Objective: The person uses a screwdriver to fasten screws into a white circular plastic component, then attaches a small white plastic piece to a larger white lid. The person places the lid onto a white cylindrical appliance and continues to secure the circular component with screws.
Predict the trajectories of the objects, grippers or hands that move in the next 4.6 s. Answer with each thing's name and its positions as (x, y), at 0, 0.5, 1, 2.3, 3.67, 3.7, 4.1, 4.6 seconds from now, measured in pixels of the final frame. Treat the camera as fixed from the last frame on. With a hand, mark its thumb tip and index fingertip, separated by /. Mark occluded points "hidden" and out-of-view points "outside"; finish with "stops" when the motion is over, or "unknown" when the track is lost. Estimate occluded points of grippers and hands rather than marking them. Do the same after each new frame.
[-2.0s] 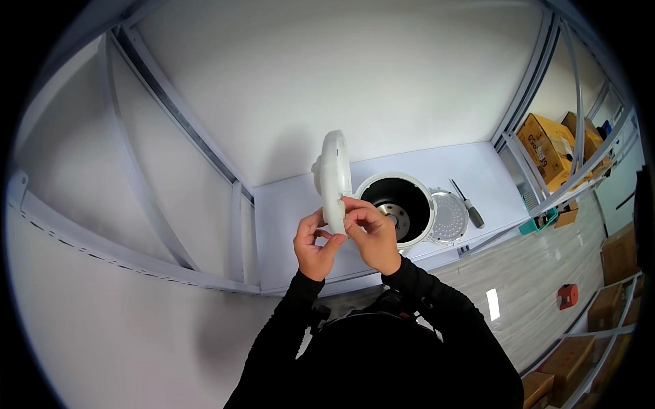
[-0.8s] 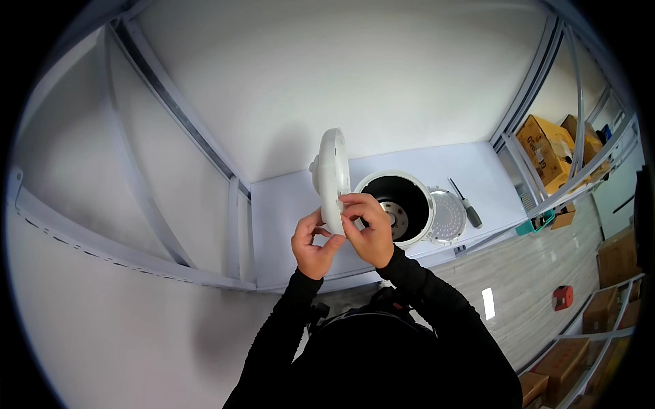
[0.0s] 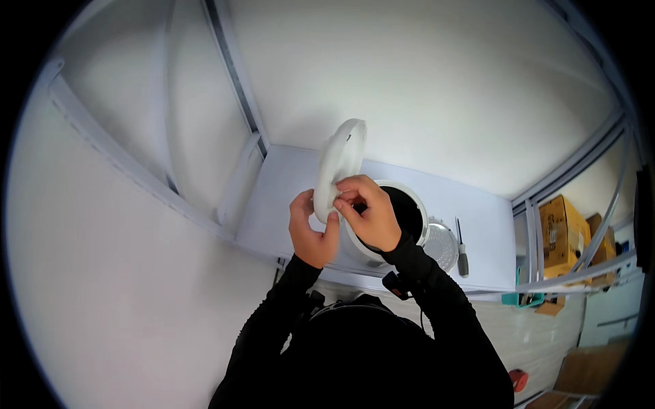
right hand: (338, 203)/(339, 194) (342, 192)/(336, 188) (342, 195)/(333, 193) (347, 185)/(344, 182) (351, 198)/(348, 191) (351, 200)/(348, 193) (345, 206)/(341, 192) (347, 206)/(342, 191)

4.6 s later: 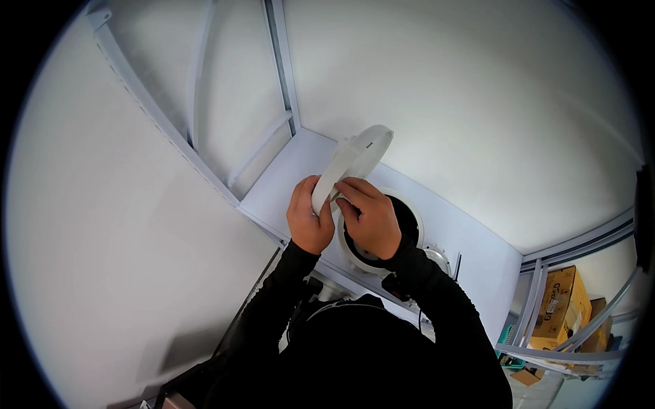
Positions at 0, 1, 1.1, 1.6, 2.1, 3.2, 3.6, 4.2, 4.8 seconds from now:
round dimpled inner lid plate: (436, 262) (436, 262) (436, 262) (436, 262) (436, 262) (436, 262) (426, 274) (429, 272) (460, 261)
left hand: (326, 195)/(318, 177) (330, 177)/(315, 144) (325, 180)/(309, 148) (348, 226)/(348, 218) (405, 257)/(406, 231) (402, 292)/(414, 282) (404, 306)/(411, 265) (410, 303)/(408, 262) (428, 286)/(416, 233)
right hand: (341, 202)/(338, 185) (361, 217)/(368, 206) (360, 222)/(367, 211) (388, 239)/(395, 231) (444, 272)/(450, 264) (434, 258)/(441, 238) (432, 288)/(443, 266) (437, 282)/(448, 261) (461, 282)/(478, 250)

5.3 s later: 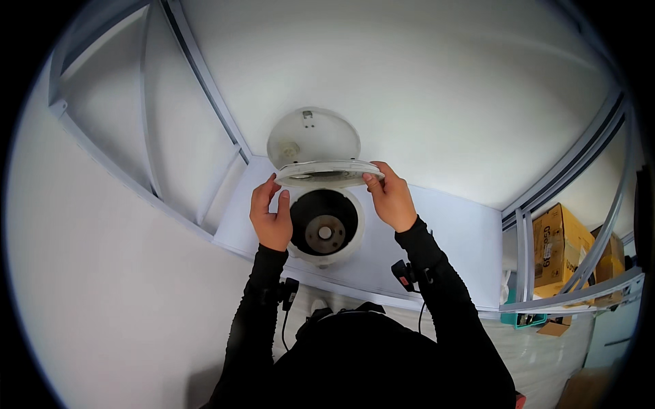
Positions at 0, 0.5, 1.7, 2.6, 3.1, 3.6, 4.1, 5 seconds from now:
round dimpled inner lid plate: (327, 174) (314, 158) (313, 151) stops
gray-handled screwdriver: (432, 247) (432, 247) (432, 247) (432, 247) (433, 261) (442, 267) (327, 225) (292, 213)
left hand: (284, 192)/(274, 177) (278, 169)/(272, 165) (285, 172)/(272, 165) (388, 251)/(388, 242) (402, 277)/(402, 270) (375, 267)/(379, 260) (295, 231)/(295, 220) (297, 228)/(297, 222)
right hand: (366, 174)/(369, 167) (346, 162)/(361, 155) (355, 175)/(381, 155) (411, 266)/(429, 244) (420, 274)/(429, 257) (442, 260)/(459, 248) (344, 230)/(353, 213) (326, 225)/(331, 215)

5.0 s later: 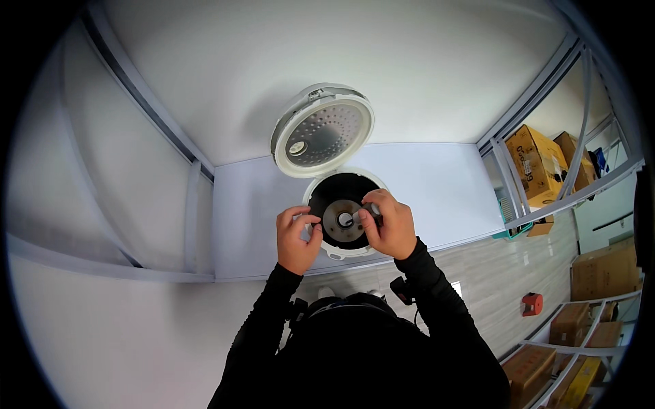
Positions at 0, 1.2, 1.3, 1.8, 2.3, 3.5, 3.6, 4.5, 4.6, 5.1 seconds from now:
round dimpled inner lid plate: (324, 136) (324, 136) (324, 136) (324, 136) (324, 136) (324, 136) (324, 136) (325, 138) (328, 140) (384, 168)
gray-handled screwdriver: (359, 216) (443, 195) (438, 203) (452, 202) (454, 200) (451, 207) stops
left hand: (316, 227)/(315, 221) (414, 225)/(416, 219) (426, 228)/(428, 223) (426, 235)/(427, 232) (435, 228)/(435, 227) (308, 197)/(297, 185) (293, 186)/(281, 173) (281, 166)/(274, 152) (282, 167)/(273, 153) (327, 189)/(321, 189)
right hand: (360, 213)/(366, 200) (439, 209)/(449, 217) (436, 214)/(446, 219) (446, 216)/(452, 218) (448, 215)/(454, 213) (405, 178)/(411, 160) (395, 167)/(399, 147) (364, 155)/(373, 118) (365, 156)/(375, 120) (419, 165)/(428, 145)

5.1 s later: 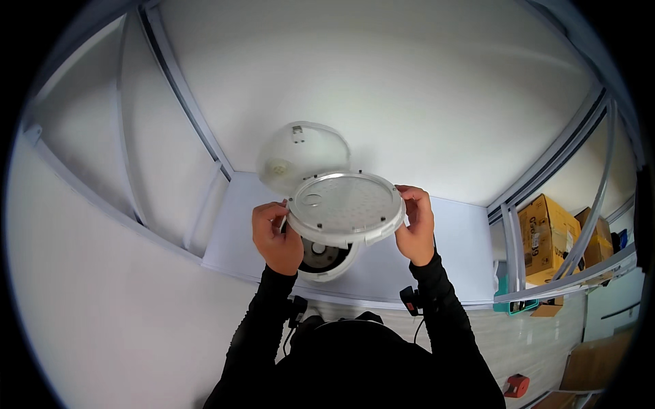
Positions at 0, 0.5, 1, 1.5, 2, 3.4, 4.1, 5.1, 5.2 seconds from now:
round dimpled inner lid plate: (345, 206) (412, 236) (407, 253) (392, 262) stops
gray-handled screwdriver: (437, 265) (437, 265) (437, 265) (437, 265) (437, 265) (443, 257) (439, 285) (431, 274) (429, 276)
left hand: (294, 211)/(285, 209) (371, 251)/(371, 239) (391, 284)/(386, 263) (384, 293)/(373, 267) (381, 293)/(369, 261) (396, 288)/(397, 281) stops
right hand: (387, 211)/(400, 193) (434, 255)/(442, 228) (421, 273)/(428, 243) (405, 282)/(413, 251) (402, 286)/(412, 251) (444, 269)/(454, 255) (440, 284)/(452, 269) (422, 279)/(433, 271) (422, 278)/(434, 273)

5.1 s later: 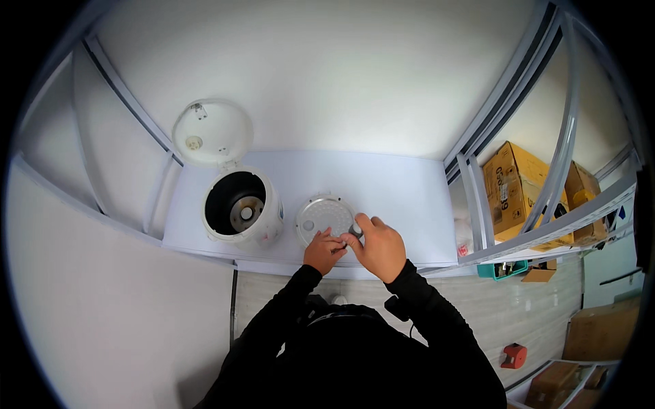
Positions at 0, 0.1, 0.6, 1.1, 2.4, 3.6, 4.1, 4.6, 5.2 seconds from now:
gray-handled screwdriver: (356, 229) (355, 232) (353, 235) (349, 235) (350, 235) (349, 226) (364, 218) (384, 205) (389, 215)
left hand: (344, 252)/(342, 248) (345, 253)/(342, 248) (345, 252)/(345, 248) (345, 252)/(345, 248) (342, 251)/(342, 247) (343, 252)/(341, 247) (341, 240)/(337, 237) stops
right hand: (348, 236)/(360, 227) (349, 235)/(363, 229) (354, 234)/(356, 223) (350, 235)/(355, 224) (352, 232)/(350, 226) (346, 227)/(346, 211) (369, 209)/(375, 194) (398, 193)/(405, 185) (400, 206)/(407, 197)

